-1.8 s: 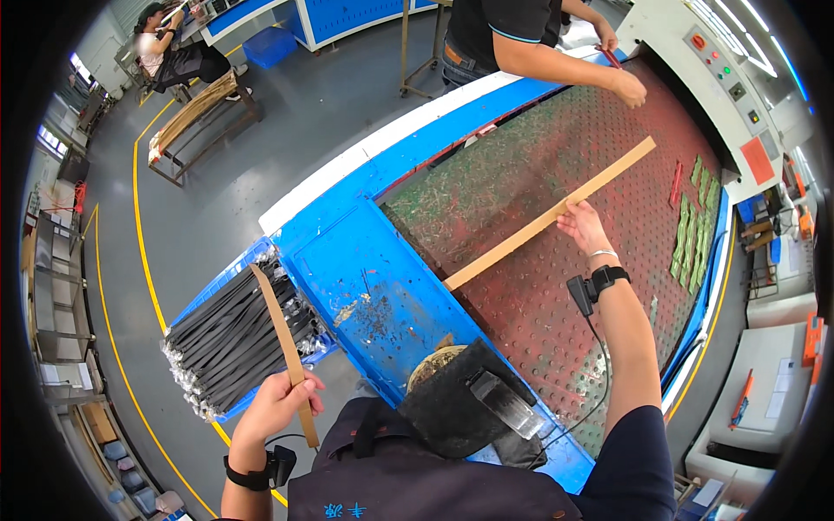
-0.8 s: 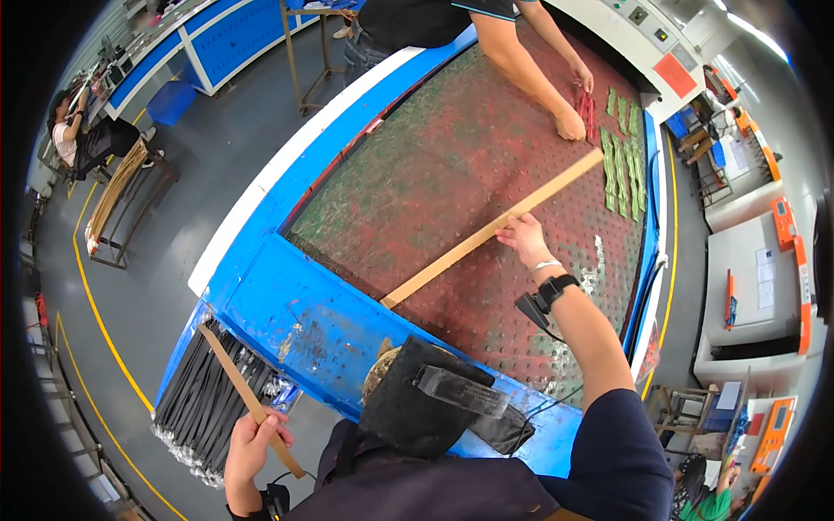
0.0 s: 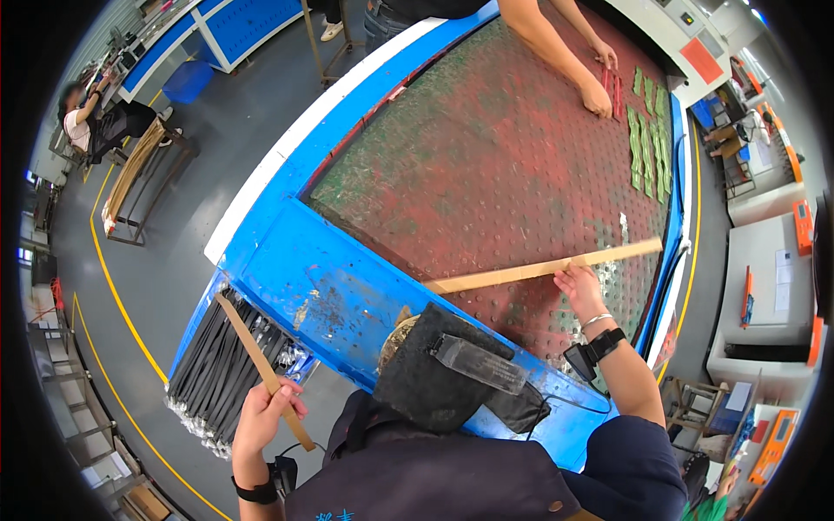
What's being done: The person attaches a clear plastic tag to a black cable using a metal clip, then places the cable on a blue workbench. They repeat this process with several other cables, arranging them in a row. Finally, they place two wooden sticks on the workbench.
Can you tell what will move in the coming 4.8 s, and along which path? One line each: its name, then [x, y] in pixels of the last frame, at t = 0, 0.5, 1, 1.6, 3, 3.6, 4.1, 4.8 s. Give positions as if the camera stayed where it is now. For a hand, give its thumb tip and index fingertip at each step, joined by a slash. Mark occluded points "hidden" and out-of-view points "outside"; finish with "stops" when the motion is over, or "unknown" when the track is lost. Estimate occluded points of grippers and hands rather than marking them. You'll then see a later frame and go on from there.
long flat tan stick: [547, 267] [549, 256] [484, 203] [414, 166] [410, 164] [406, 164] [412, 161] [420, 168]
right hand: [572, 263]/[570, 262] [549, 258]/[544, 257] [471, 224]/[464, 226] [398, 197]/[398, 200] [398, 191]/[398, 202] [383, 210]/[372, 194] [379, 227]/[366, 225] [380, 235]/[370, 234]

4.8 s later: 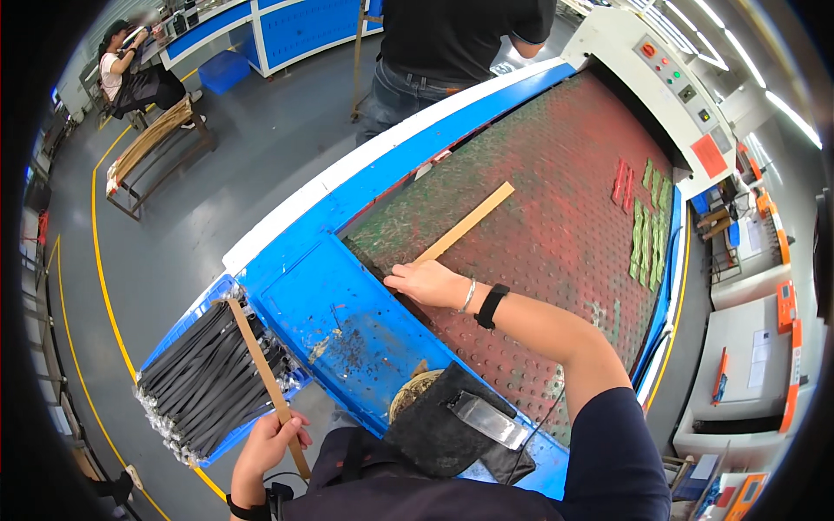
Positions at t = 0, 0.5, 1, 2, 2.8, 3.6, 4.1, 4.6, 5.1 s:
long flat tan stick: [271, 386] [270, 386] [268, 389] [422, 382] [666, 456] [644, 322] [559, 337] [573, 336] [575, 338]
left hand: [297, 419]/[305, 426] [294, 420]/[302, 426] [294, 422]/[301, 427] [427, 475]/[455, 442] outside/[501, 517] [439, 491]/[447, 484] [439, 489]/[444, 480] [443, 491]/[446, 481] [446, 490]/[446, 481]
right hand: [405, 287]/[396, 285] [405, 291]/[397, 285] [407, 287]/[406, 282] [485, 363]/[434, 368] [739, 443]/[736, 418] [660, 324]/[652, 317] [557, 345]/[555, 348] [569, 359]/[568, 360] [568, 363]/[568, 367]

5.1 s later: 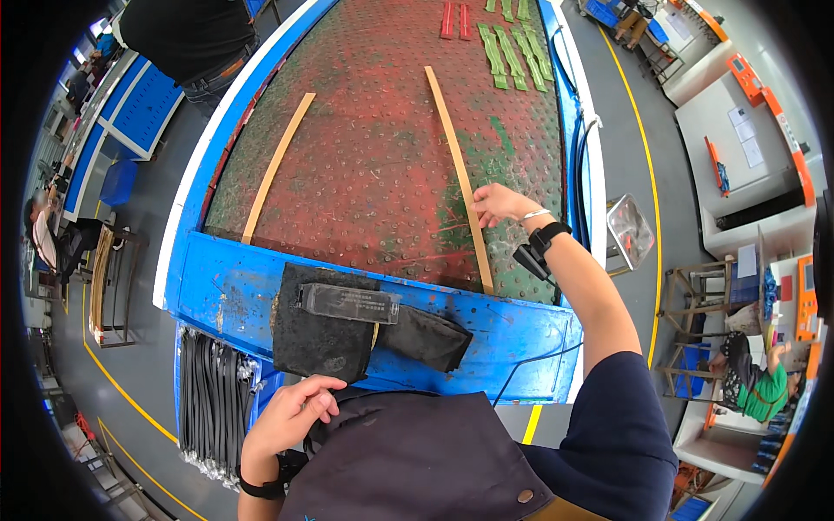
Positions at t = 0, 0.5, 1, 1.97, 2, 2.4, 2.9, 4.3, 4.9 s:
right hand: [472, 208]/[476, 212] [476, 215]/[480, 220] [474, 233]/[477, 237] [485, 255]/[489, 261] [487, 252]/[490, 259] [489, 257]/[494, 263] [490, 288]/[495, 296] [464, 253]/[468, 260] [456, 248]/[474, 258]

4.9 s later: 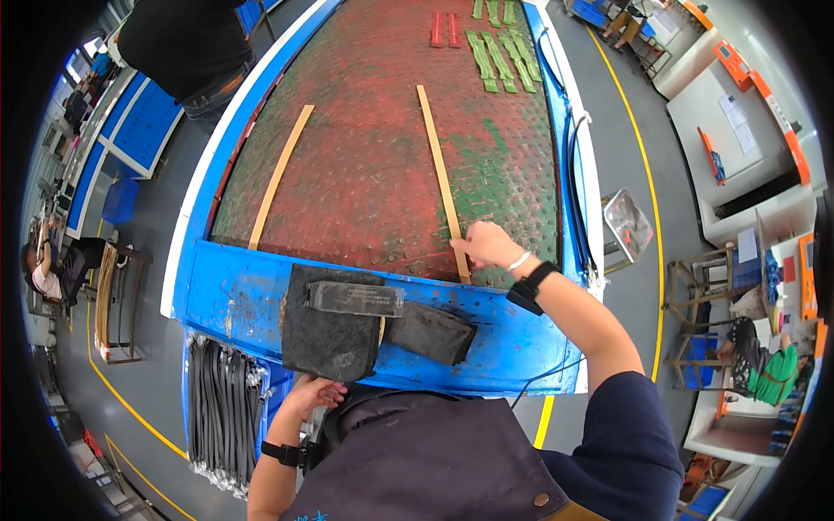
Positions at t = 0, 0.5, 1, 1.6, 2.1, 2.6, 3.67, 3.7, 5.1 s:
long flat tan stick: [443, 182] [452, 185] [453, 187] [453, 188] [459, 188] [466, 192] [470, 195] [470, 196] [477, 203]
left hand: [331, 376]/[338, 383] [334, 377]/[338, 384] [335, 378]/[339, 384] [310, 381]/[318, 388] [297, 374]/[306, 380] unknown
right hand: [457, 246]/[474, 255] [457, 256]/[470, 270] [450, 260]/[460, 273] [449, 219]/[466, 229] [457, 209]/[465, 219] [462, 213]/[466, 227] [463, 193]/[478, 198] [464, 191]/[478, 196] [480, 182]/[487, 188]

